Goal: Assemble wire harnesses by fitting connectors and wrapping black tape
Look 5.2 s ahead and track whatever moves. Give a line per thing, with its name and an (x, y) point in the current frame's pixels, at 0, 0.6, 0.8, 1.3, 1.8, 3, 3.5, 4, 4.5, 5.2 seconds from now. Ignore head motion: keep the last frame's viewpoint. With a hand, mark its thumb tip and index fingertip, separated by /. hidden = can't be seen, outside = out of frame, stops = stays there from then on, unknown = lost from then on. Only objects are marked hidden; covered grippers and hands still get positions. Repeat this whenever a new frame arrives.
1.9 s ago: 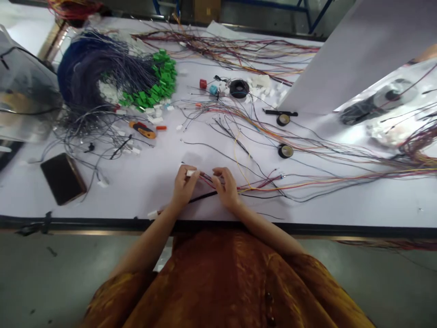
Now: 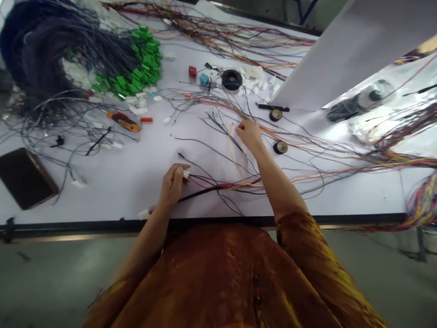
multicolored wire harness with white connectors: (223, 187) (222, 185) (222, 185) (220, 185) (218, 186) (218, 187) (223, 179) (234, 181) (228, 176) (221, 182)
black tape roll: (281, 147) (281, 147) (281, 147) (281, 147) (281, 147) (281, 147) (281, 147) (281, 147) (280, 146) (214, 177)
left hand: (183, 166)/(189, 167) (179, 170)/(185, 174) (180, 170)/(186, 174) (181, 173)/(188, 176) (181, 174)/(188, 178) (181, 173)/(187, 178) (190, 178)/(189, 175) (195, 178)/(185, 172) (189, 176)/(182, 172) (199, 175)/(195, 175)
right hand: (240, 128)/(237, 131) (196, 176)/(198, 179) (195, 177)/(197, 180) (194, 178)/(196, 183) (192, 179)/(195, 185) (192, 177)/(194, 182) (191, 180)/(192, 180) (202, 178)/(199, 180) (286, 143)/(286, 145) (213, 172)/(213, 169)

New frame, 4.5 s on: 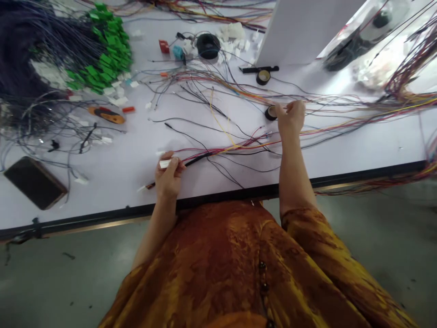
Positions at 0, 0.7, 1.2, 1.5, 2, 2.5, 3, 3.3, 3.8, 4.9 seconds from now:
multicolored wire harness with white connectors: (218, 151) (209, 155) (207, 151) (207, 149) (211, 149) (213, 153) (216, 151) (213, 148) (215, 151) (217, 155)
black tape roll: (272, 112) (200, 152) (188, 146) (182, 157) (200, 143) (196, 148) (208, 143) (194, 149) (210, 142) (214, 147)
left hand: (178, 157)/(171, 155) (185, 152)/(183, 153) (173, 152)/(173, 148) (169, 143)/(171, 142) (175, 155)/(173, 150) (201, 171)/(199, 162) (196, 143)/(197, 147) (196, 134)/(194, 145) (193, 144)/(193, 146) (198, 147)/(196, 148)
right hand: (277, 107)/(278, 110) (198, 146)/(198, 143) (185, 139)/(186, 141) (186, 167)/(183, 158) (201, 135)/(195, 134) (194, 148)/(195, 145) (209, 138)/(209, 136) (198, 167)/(196, 153) (207, 136)/(209, 134) (214, 144)/(213, 140)

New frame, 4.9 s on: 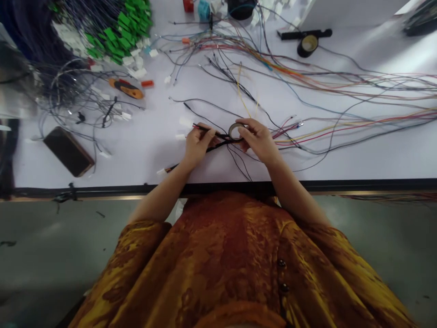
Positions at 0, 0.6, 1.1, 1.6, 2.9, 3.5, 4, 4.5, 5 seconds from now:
black tape roll: (236, 132) (232, 147) (221, 134) (224, 131) hidden (308, 106) stops
left hand: (218, 130)/(216, 132) (228, 131)/(225, 134) (228, 145)/(234, 142) (220, 138)/(220, 143) (222, 136)/(223, 137) (207, 138)/(206, 142) (193, 147)/(194, 151) (196, 138)/(197, 125) (203, 138)/(213, 133)
right hand: (236, 128)/(235, 124) (230, 149)/(234, 140) (239, 143)/(231, 137) (226, 133)/(224, 135) (219, 168)/(222, 171) (222, 145)/(220, 147) (232, 141)/(227, 141) (215, 154)/(211, 157) (257, 136)/(254, 133)

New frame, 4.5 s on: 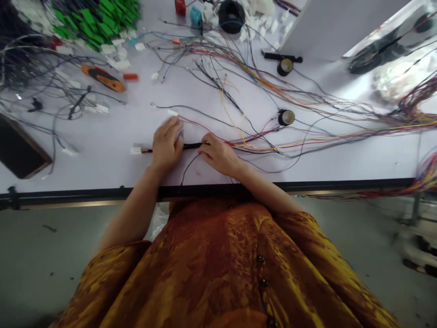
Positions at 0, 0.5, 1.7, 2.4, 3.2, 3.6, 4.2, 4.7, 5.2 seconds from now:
multicolored wire harness with white connectors: (220, 144) (230, 143) (234, 145) (228, 142) (223, 141) (220, 138) (214, 138) stops
left hand: (184, 138)/(185, 125) (191, 138)/(201, 134) (249, 135)/(254, 135) (191, 118)/(191, 123) (169, 134)/(167, 127) (172, 134)/(173, 129) (167, 122)/(168, 118) (165, 122)/(165, 119) (171, 125)/(169, 120)
right hand: (204, 154)/(200, 158) (243, 139)/(241, 136) (243, 142)/(241, 141) (258, 125)/(261, 128) (189, 117)/(191, 110) (177, 113)/(176, 110) (180, 117)/(184, 123) (183, 117)/(190, 126) (185, 121)/(190, 129)

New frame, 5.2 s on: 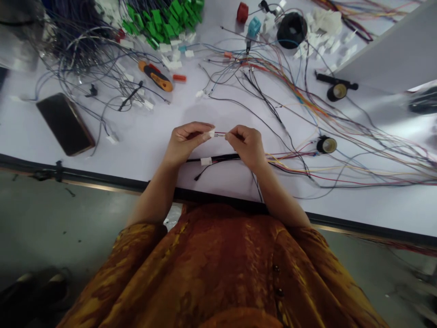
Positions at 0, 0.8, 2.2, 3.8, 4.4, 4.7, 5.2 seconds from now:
multicolored wire harness with white connectors: (251, 158) (248, 157) (262, 159) (255, 158) (260, 160) (261, 158) (262, 156)
black tape roll: (327, 145) (327, 145) (327, 145) (231, 131) (233, 137) (245, 137) (239, 147)
left hand: (212, 137)/(211, 131) (217, 141)/(215, 137) (210, 125)/(207, 125) (220, 138)/(214, 137) (229, 144)/(223, 141) (217, 129)/(211, 132) (237, 122)/(234, 130)
right hand: (226, 135)/(228, 143) (223, 139)/(225, 147) (252, 147)/(242, 143) (233, 123)/(232, 122) (230, 130)/(234, 134) (246, 131)/(244, 129) (238, 160)/(237, 149)

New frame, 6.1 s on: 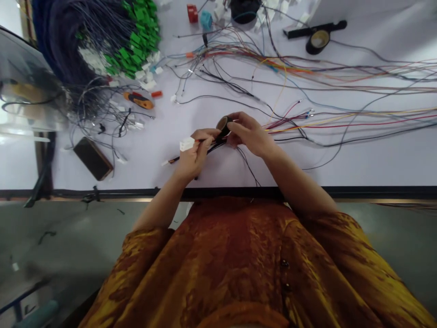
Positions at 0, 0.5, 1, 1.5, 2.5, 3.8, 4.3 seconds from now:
black tape roll: (225, 126) (232, 127) (230, 128) (225, 131) (240, 130) (300, 92) (300, 92)
left hand: (211, 139)/(213, 140) (221, 126)/(221, 127) (236, 144)/(235, 145) (221, 108)/(223, 117) (229, 131)/(227, 128) (212, 129)/(213, 136) (203, 156)/(206, 155)
right hand: (221, 120)/(225, 119) (234, 120)/(230, 117) (234, 118)/(233, 119) (231, 144)/(227, 135) (237, 138)/(232, 123) (223, 140)/(227, 145) (230, 150)/(227, 148)

